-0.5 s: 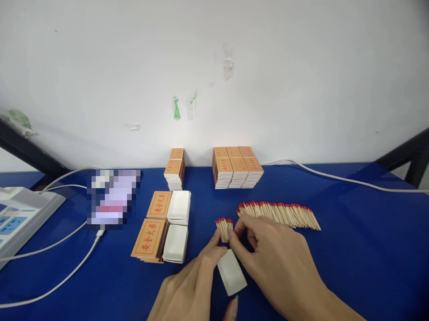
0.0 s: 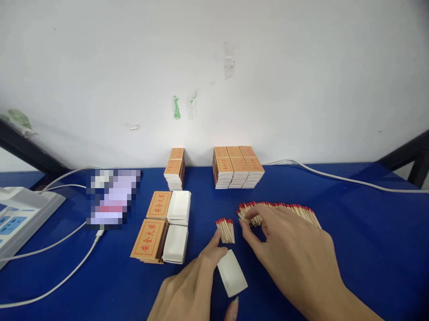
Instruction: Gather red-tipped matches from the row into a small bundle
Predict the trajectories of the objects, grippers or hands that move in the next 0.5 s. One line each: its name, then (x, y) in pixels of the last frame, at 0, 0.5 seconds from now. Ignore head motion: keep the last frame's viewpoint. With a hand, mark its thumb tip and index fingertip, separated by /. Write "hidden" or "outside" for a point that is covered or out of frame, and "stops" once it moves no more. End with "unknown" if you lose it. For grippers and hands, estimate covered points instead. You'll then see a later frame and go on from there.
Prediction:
left hand: (228, 265)/(230, 226) (215, 262)/(232, 223)

